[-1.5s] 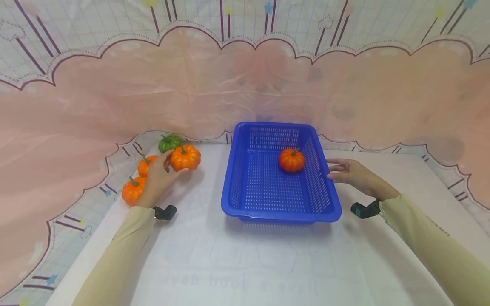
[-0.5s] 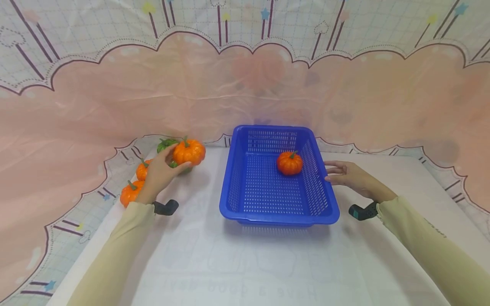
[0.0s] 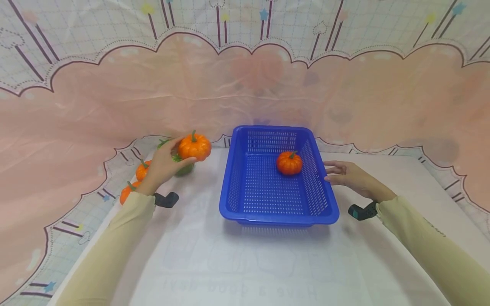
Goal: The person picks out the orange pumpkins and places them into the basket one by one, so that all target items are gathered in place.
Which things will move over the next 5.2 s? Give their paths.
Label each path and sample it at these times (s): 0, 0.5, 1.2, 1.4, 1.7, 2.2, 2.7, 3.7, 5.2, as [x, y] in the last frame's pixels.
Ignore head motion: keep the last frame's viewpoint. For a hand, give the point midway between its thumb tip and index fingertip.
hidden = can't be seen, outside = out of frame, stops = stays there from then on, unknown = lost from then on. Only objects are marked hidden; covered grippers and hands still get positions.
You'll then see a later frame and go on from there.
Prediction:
small orange pumpkin: [194, 148] [202, 143] [222, 143] [228, 143] [238, 144] [253, 150] [254, 154] [272, 162] [293, 190]
left hand: [186, 147] [194, 142] [216, 140] [222, 141] [231, 142] [244, 149] [245, 152] [265, 160] [287, 186]

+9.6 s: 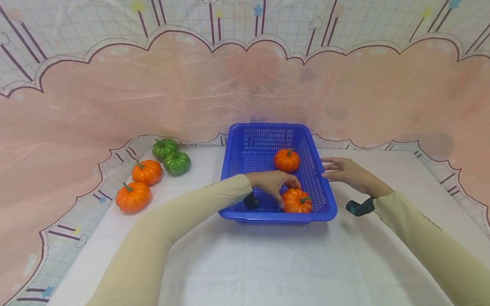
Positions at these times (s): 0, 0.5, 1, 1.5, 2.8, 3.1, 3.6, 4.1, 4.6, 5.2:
left hand: [288, 198] [288, 199] [288, 200] [287, 200] [286, 192] [286, 188] [285, 176] [288, 162] [287, 154] [276, 151]

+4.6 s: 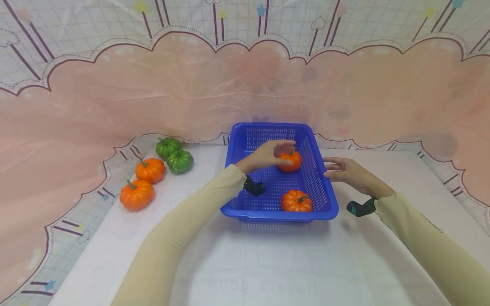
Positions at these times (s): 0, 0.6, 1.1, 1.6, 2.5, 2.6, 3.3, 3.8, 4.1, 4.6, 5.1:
left hand: [289, 153] [278, 150] [264, 151] [244, 145] [210, 144] [206, 145] [184, 155] [164, 159] [155, 161] [144, 164] [137, 168]

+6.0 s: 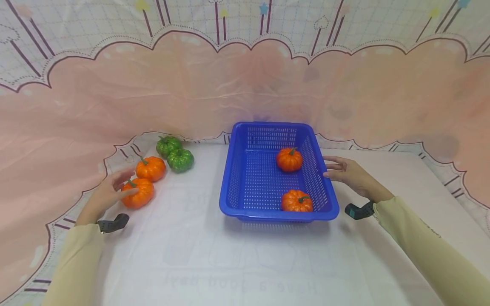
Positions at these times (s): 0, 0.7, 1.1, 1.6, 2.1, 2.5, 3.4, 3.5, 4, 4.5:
left hand: [133, 178] [133, 186] [133, 188] [130, 192] [130, 193] [133, 193] [132, 194] [131, 194] [133, 193] [135, 192]

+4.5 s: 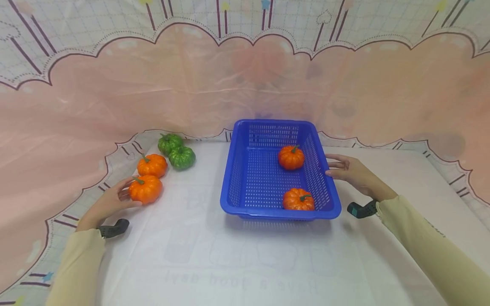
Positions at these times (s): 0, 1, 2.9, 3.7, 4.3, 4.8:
small orange pumpkin: [145, 190] [146, 191] [145, 190] [146, 180] [156, 170] [167, 164]
left hand: [136, 190] [136, 189] [133, 189] [134, 179] [145, 169] [156, 161]

